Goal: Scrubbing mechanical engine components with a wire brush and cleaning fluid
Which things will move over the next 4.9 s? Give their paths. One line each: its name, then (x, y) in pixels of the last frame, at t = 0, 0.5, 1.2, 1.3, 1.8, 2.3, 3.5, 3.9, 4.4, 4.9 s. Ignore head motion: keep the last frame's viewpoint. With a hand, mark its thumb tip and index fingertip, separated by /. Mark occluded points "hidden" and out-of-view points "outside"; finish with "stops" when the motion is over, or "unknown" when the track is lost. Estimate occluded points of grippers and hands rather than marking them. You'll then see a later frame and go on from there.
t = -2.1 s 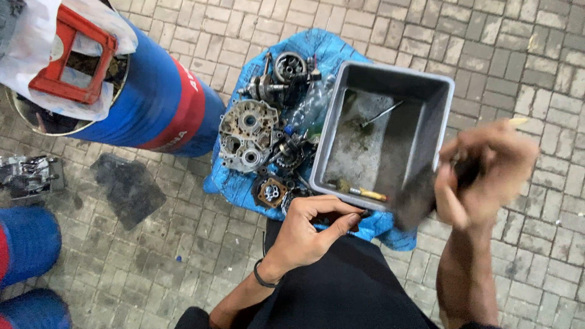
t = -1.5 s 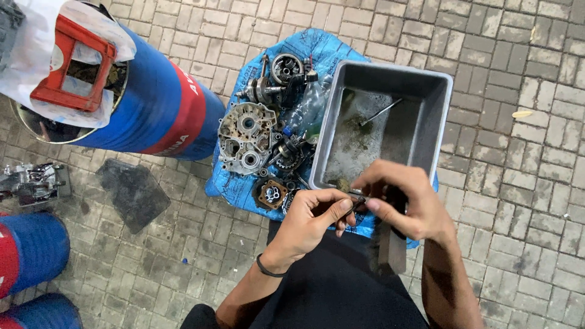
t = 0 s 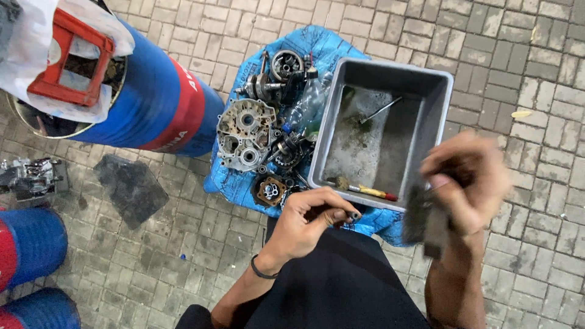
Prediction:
wooden-handled wire brush: (437, 201) (387, 236) (410, 185) (387, 232) (416, 187) (402, 239) (438, 185) (388, 185) (376, 169) (290, 194)
small dark metal engine part: (348, 216) (353, 213) (348, 219) (346, 215) (353, 219) (354, 209) (357, 227) (349, 212) (312, 188) (296, 169)
left hand: (347, 209)/(355, 213) (351, 210)/(356, 209) (349, 210)/(351, 215) (352, 206)/(354, 209) (358, 211)/(359, 214) (352, 205)/(362, 204) (364, 221)/(368, 225) (344, 203)/(353, 206) (308, 179)/(318, 186) (296, 163)/(297, 169)
right hand: (436, 178)/(441, 159) (361, 217)/(355, 204) (404, 171)/(401, 156) (375, 212)/(368, 205) (424, 180)/(416, 169) (399, 220)/(388, 221) (444, 175)/(436, 165) (404, 161)/(383, 173) (400, 148)/(377, 164) (270, 209)/(286, 197)

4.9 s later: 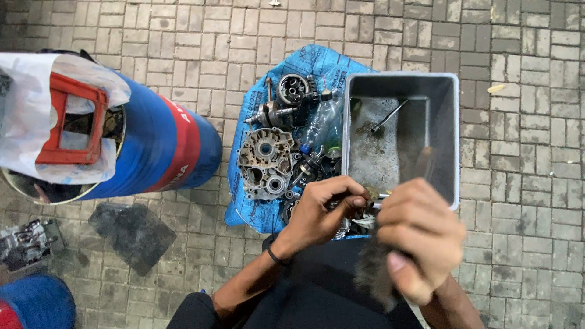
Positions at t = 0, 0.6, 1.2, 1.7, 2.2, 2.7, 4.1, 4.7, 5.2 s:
wooden-handled wire brush: (395, 239) (429, 185) (429, 175) (428, 198) (407, 209) (427, 169) (412, 226) (403, 219) (392, 217)
small dark metal engine part: (364, 203) (370, 208) (364, 209) (363, 197) (366, 198) (370, 200) (379, 201) (383, 198) (372, 193)
left hand: (362, 197)/(364, 203) (371, 199)/(374, 204) (368, 201)/(369, 209) (369, 193)/(369, 199) (371, 190)/(374, 197) (373, 193)/(379, 202) (377, 196)/(379, 193) (382, 194)/(384, 191) (371, 190)/(368, 180)
right hand: (390, 261)/(380, 239) (432, 184)/(421, 186) (427, 169)/(421, 170) (423, 205)/(413, 199) (396, 217)/(390, 218) (419, 161)/(417, 164) (400, 203)/(388, 201) (391, 196)/(385, 199) (378, 197)/(375, 197)

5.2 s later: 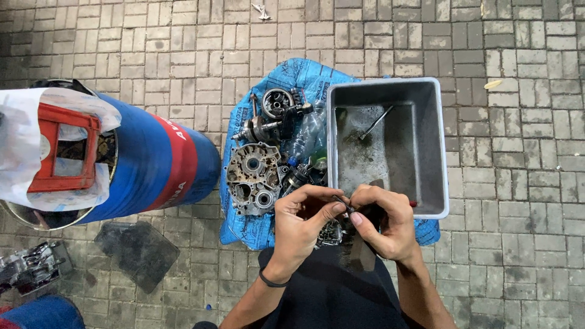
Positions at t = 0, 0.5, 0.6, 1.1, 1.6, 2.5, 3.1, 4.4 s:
wooden-handled wire brush: (367, 230) (385, 214) (406, 175) (389, 228) (424, 177) (425, 214) (385, 209) (416, 199)
small dark metal engine part: (346, 207) (351, 207) (346, 208) (355, 200) (353, 202) (355, 192) (352, 186) (354, 197)
left hand: (344, 204)/(341, 194) (349, 206)/(353, 201) (346, 205)/(346, 197) (353, 200)/(354, 193) (351, 201)/(351, 192) (354, 197)/(356, 179) (349, 187)/(350, 171) (348, 195)/(355, 188)
right hand: (351, 211)/(349, 210) (371, 216)/(366, 214) (403, 167)/(397, 163) (377, 229)/(374, 224) (416, 163)/(417, 167) (410, 201)/(405, 195) (357, 197)/(363, 193) (405, 191)/(408, 192)

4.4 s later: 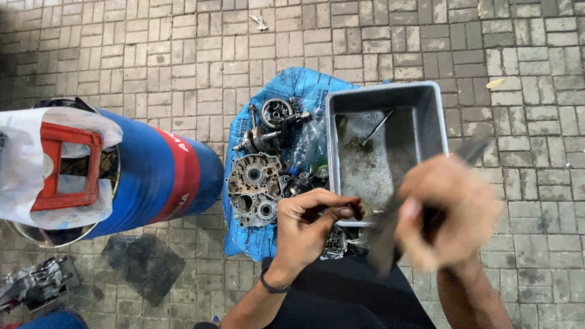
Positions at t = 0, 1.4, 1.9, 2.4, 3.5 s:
wooden-handled wire brush: (416, 212) (382, 237) (417, 185) (392, 239) (422, 195)
small dark metal engine part: (354, 209) (355, 213) (351, 211) (358, 216) (362, 224)
left hand: (347, 207)/(354, 200) (360, 210)/(358, 207) (341, 206)/(354, 209) (347, 208)/(362, 213) (337, 218)/(363, 217)
right hand: (404, 203)/(408, 205) (387, 222)/(385, 209) (413, 171)/(408, 167) (384, 232)/(374, 233) (413, 184)/(413, 193)

